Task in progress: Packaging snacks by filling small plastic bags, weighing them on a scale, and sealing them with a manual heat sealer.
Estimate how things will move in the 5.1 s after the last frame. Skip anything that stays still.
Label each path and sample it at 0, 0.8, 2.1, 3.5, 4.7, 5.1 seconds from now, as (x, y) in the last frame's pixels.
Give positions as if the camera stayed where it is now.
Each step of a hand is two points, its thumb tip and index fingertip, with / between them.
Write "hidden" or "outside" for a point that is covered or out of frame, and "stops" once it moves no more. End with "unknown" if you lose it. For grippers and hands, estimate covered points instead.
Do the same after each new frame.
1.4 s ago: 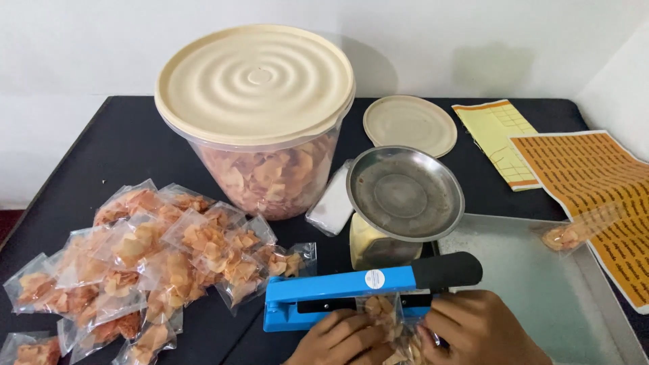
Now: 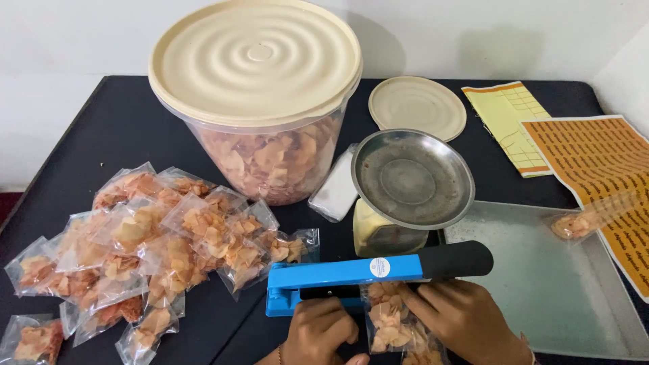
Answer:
small clear bag of chips: (388, 319) (388, 320) (370, 314) (383, 336) (372, 324) (375, 329)
left hand: (368, 348)/(345, 342) (369, 333)/(345, 344) (374, 325)/(348, 339) (374, 327)/(372, 305) (369, 325)/(373, 307) (372, 332)/(375, 311)
right hand: (418, 297)/(402, 287) (404, 306)/(400, 290) (377, 340)/(370, 304) (401, 323)/(399, 319) (412, 308)/(407, 306) (414, 310)/(413, 315)

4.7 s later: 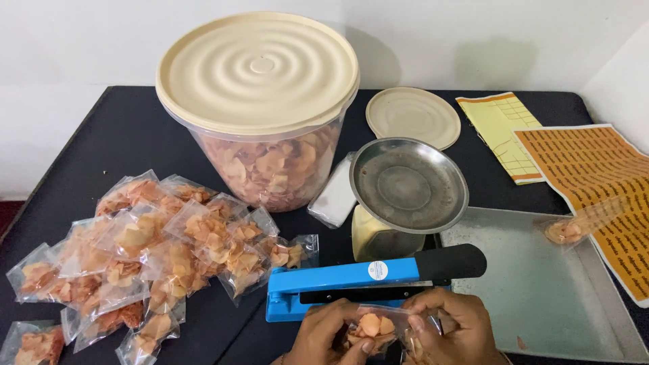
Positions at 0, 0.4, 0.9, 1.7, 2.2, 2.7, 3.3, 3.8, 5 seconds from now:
small clear bag of chips: (375, 330) (380, 334) (478, 356) (457, 351) stops
small clear bag of chips: (572, 229) (572, 229) (572, 229) (572, 229) (572, 229) (575, 225) (585, 225) outside (394, 339)
left hand: (372, 331)/(376, 314) (376, 338)/(378, 317) (378, 339)/(366, 343) outside/(399, 361) outside/(397, 362) outside/(400, 358) outside/(404, 364) (390, 355)/(403, 351) (395, 357)/(395, 296)
right hand: (414, 315)/(409, 312) (416, 316)/(414, 321) (522, 334)/(521, 342) (453, 307)/(461, 316) (536, 233)/(532, 234) (549, 233)/(568, 220) (556, 229)/(580, 226) (614, 242)/outside (406, 326)/(406, 324)

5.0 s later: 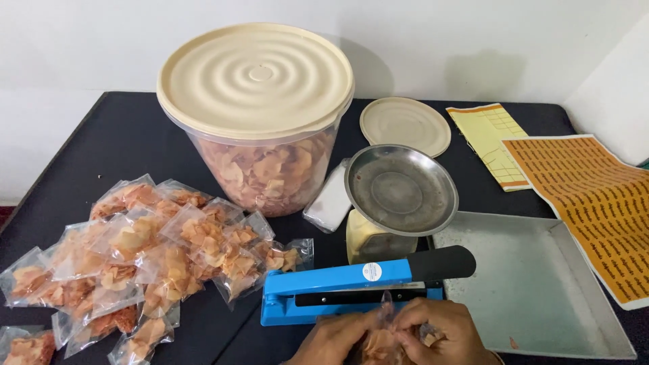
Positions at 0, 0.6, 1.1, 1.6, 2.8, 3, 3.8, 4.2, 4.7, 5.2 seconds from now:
small clear bag of chips: (381, 340) (380, 330) (379, 329) (379, 329) (382, 317) (384, 317) (379, 311) (373, 324) (379, 337) (378, 334)
left hand: (384, 361)/(385, 302) (365, 326)/(367, 324) (355, 317)/(354, 327) (357, 317)/(355, 325) (358, 319)/(362, 314) (358, 316)/(366, 309) (359, 319)/(362, 315) (357, 317)/(362, 313) stops
right hand: (395, 330)/(396, 329) (396, 331)/(395, 331) (403, 325)/(403, 334) (406, 321)/(420, 316) (414, 324)/(411, 312) (409, 326)/(408, 309) (406, 320)/(403, 308) (404, 325)/(401, 309) (402, 324)/(395, 310) (401, 322)/(392, 310)

